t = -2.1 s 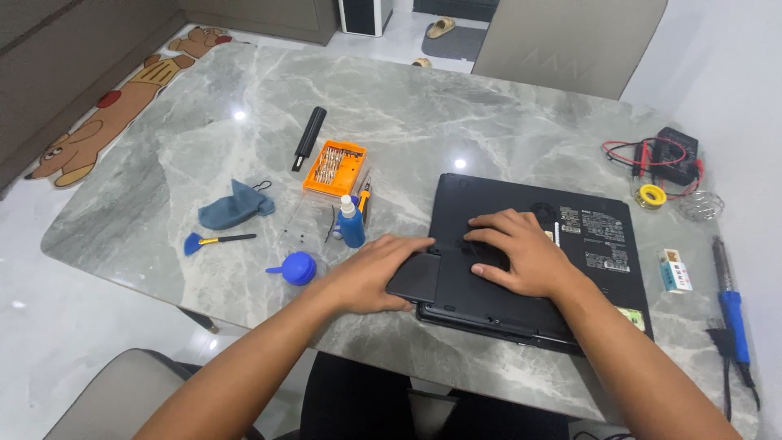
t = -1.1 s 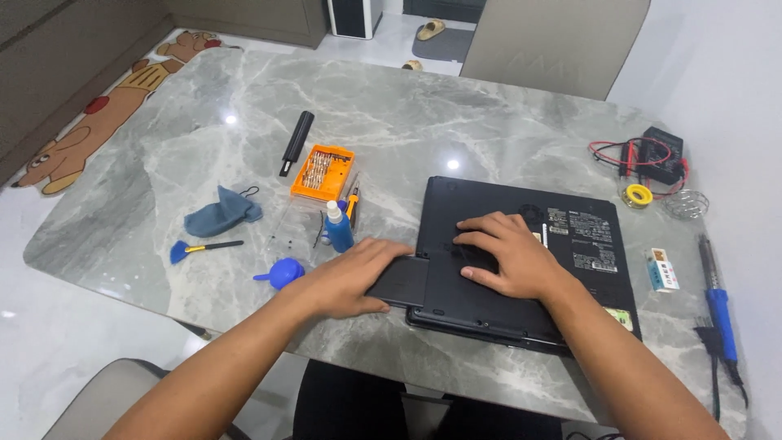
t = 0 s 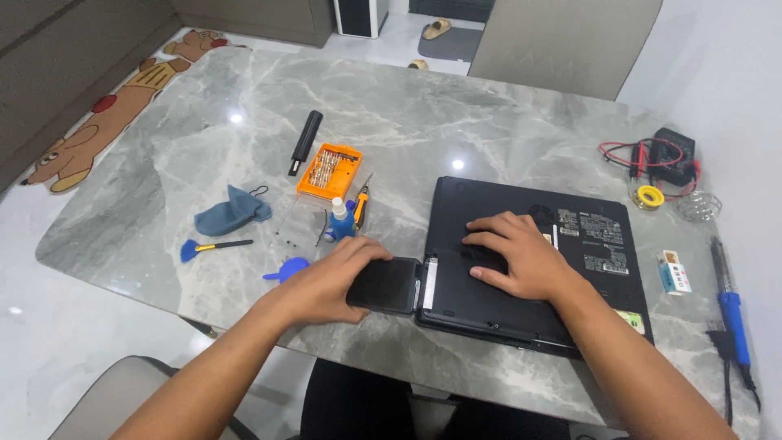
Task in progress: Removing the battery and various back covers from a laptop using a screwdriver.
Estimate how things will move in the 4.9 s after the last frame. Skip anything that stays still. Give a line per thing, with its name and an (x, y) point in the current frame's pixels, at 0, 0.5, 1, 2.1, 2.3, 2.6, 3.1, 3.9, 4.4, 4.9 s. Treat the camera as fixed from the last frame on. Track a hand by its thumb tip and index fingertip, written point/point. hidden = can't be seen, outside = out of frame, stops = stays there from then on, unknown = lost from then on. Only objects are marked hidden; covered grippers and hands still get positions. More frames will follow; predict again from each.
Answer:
black laptop battery: (380, 285) (409, 268) (443, 287) (513, 293) (513, 298) (518, 301) (524, 305) (487, 327) (509, 301) (517, 328)
left hand: (361, 314)/(390, 258) (426, 310)/(403, 231) (452, 303)/(422, 239) (508, 302)/(506, 253) (503, 303)/(502, 252) (507, 305)/(505, 263) (508, 316)/(508, 280) (457, 265)/(492, 269) (529, 337)/(532, 290) (537, 358)/(542, 321)
right hand: (468, 269)/(465, 244) (466, 269)/(464, 242) (443, 329)/(462, 282) (532, 313)/(570, 296) (529, 323)/(570, 302) (535, 322)/(572, 299) (535, 320)/(567, 297) (476, 305)/(488, 292) (503, 293)/(519, 270) (499, 309)/(509, 278)

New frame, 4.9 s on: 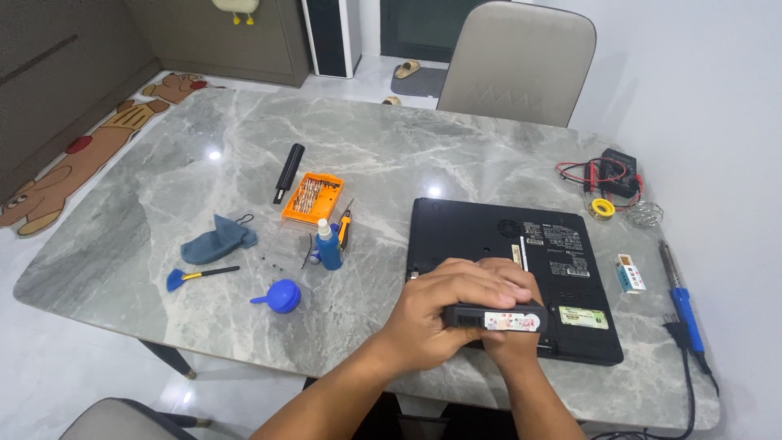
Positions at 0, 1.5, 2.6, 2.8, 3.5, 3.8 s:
black laptop battery: (492, 319) (469, 307) (456, 308) (455, 306) (498, 291) (499, 290)
left hand: (509, 337)/(510, 303) (480, 380)/(455, 260) (487, 347)/(438, 271) (483, 346)/(439, 266) (474, 308)/(470, 286) (484, 310)/(460, 300)
right hand: (476, 306)/(484, 280) (489, 297)/(502, 300) (486, 309)/(481, 294) (488, 318)/(477, 297) (513, 303)/(519, 276) (527, 267)/(527, 267)

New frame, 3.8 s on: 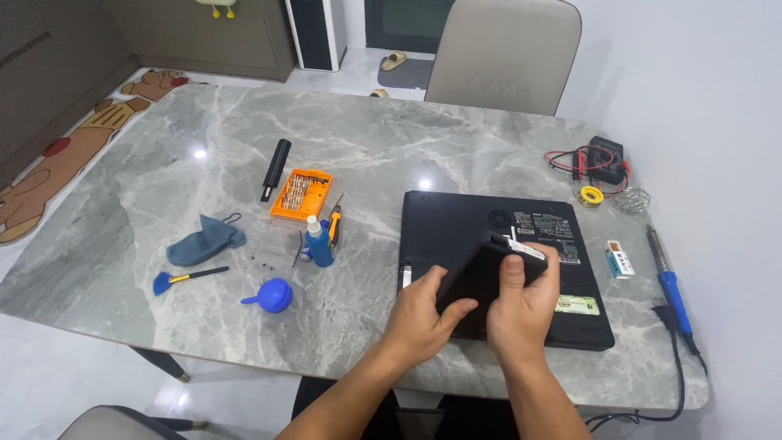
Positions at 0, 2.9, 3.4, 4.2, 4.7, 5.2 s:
black laptop battery: (489, 279) (330, 146) stops
long narrow black cover: (275, 169) (275, 169) (277, 155) (291, 142) stops
right hand: (516, 254)/(516, 255) (256, 155)/(259, 128) (265, 178)/(271, 154) (361, 182)/(355, 166) (490, 248)/(487, 227) (578, 327)/(584, 308)

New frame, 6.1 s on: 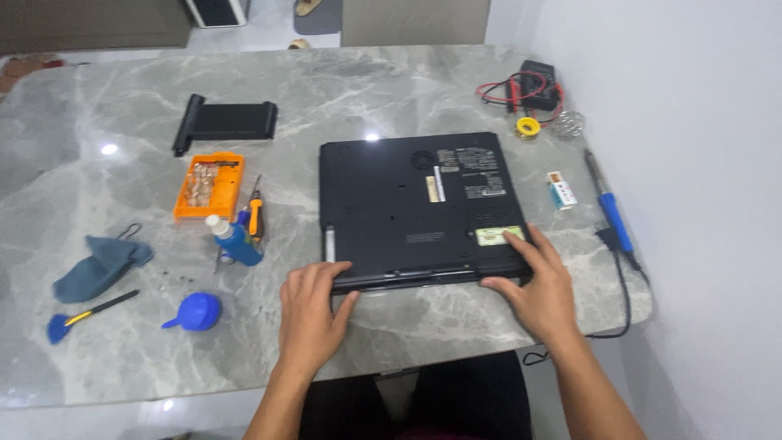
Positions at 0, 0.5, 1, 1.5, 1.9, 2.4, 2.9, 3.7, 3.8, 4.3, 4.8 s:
blue-handled screwdriver: (242, 220) (242, 220) (242, 220) (242, 220) (242, 220) (240, 242) (254, 179) (523, 145) (521, 155) (503, 167) (496, 177)
left hand: (356, 295)/(349, 265) (349, 285)/(334, 256) (343, 285)/(334, 258) (344, 290)/(334, 263) (341, 288)/(332, 261) (343, 289)/(334, 261) (341, 287)/(336, 262) (356, 286)/(343, 256) (356, 286)/(344, 252) (349, 283)/(345, 251) (352, 284)/(338, 248)
right hand: (485, 282)/(507, 234) (480, 273)/(498, 225) (425, 238)/(424, 219) (278, 217)/(258, 208) (246, 222)/(230, 231) (242, 221)/(235, 235) (258, 178)/(252, 173) (509, 163)/(544, 107) (505, 177)/(538, 122) (492, 187)/(519, 137) (499, 178)/(512, 153)

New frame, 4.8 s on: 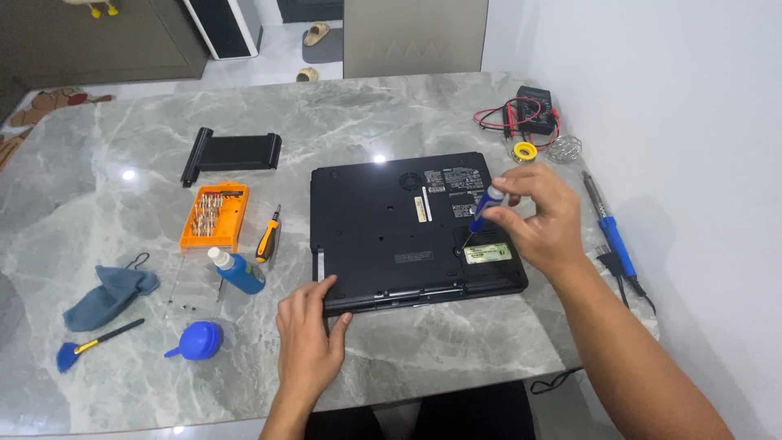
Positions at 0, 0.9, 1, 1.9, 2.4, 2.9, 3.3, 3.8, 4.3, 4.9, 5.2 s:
blue-handled screwdriver: (484, 210) (469, 220) (468, 215) (477, 204) (477, 210) (473, 206) (480, 207) stops
left hand: (346, 315)/(333, 279) (480, 321)/(481, 279) (481, 321)/(481, 279) (477, 315)/(469, 270) stops
right hand: (485, 213)/(498, 188) (462, 205)/(481, 202) (470, 202)/(468, 191) (493, 186)/(474, 175) (471, 192)/(478, 178) (486, 185)/(473, 168) (499, 186)/(477, 173) (481, 191)/(485, 180) (498, 191)/(479, 178) (501, 188)/(492, 167) (485, 189)/(488, 174)

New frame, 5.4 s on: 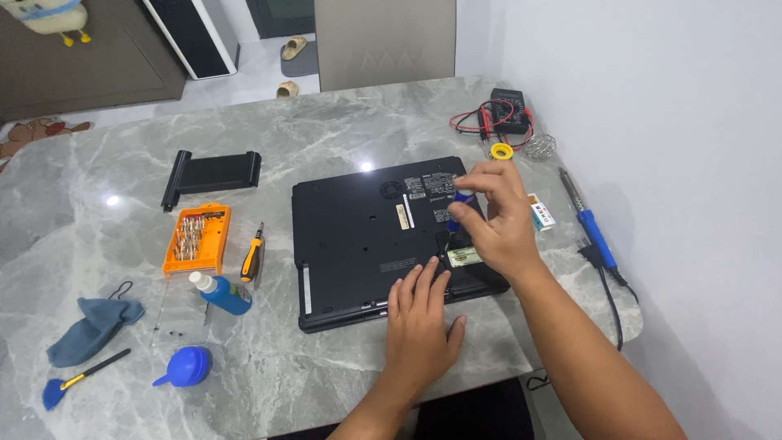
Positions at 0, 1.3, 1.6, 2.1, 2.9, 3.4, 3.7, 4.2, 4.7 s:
blue-handled screwdriver: (457, 214) hidden hidden hidden (491, 249) (440, 243) (430, 225) (408, 240) hidden
small vented cover with green sticker: (469, 260) (469, 260) (472, 269) (459, 266) (442, 253) (377, 257) (361, 256) (334, 268) (326, 276)
left hand: (462, 318)/(447, 274) (449, 313)/(441, 283) (435, 310)/(440, 283) (434, 311)/(446, 282) (433, 311)/(407, 269) (373, 270)/(360, 251) (359, 271)/(346, 253) (330, 274)/(320, 263) (316, 277)/(308, 288)
right hand: (452, 203)/(457, 183) (458, 260)/(436, 254) (449, 255)/(437, 259) (462, 263)/(442, 256) (459, 286)/(441, 214) (408, 277)/(394, 207) (396, 239)/(390, 214) (378, 257)/(365, 221) (371, 256)/(368, 264)

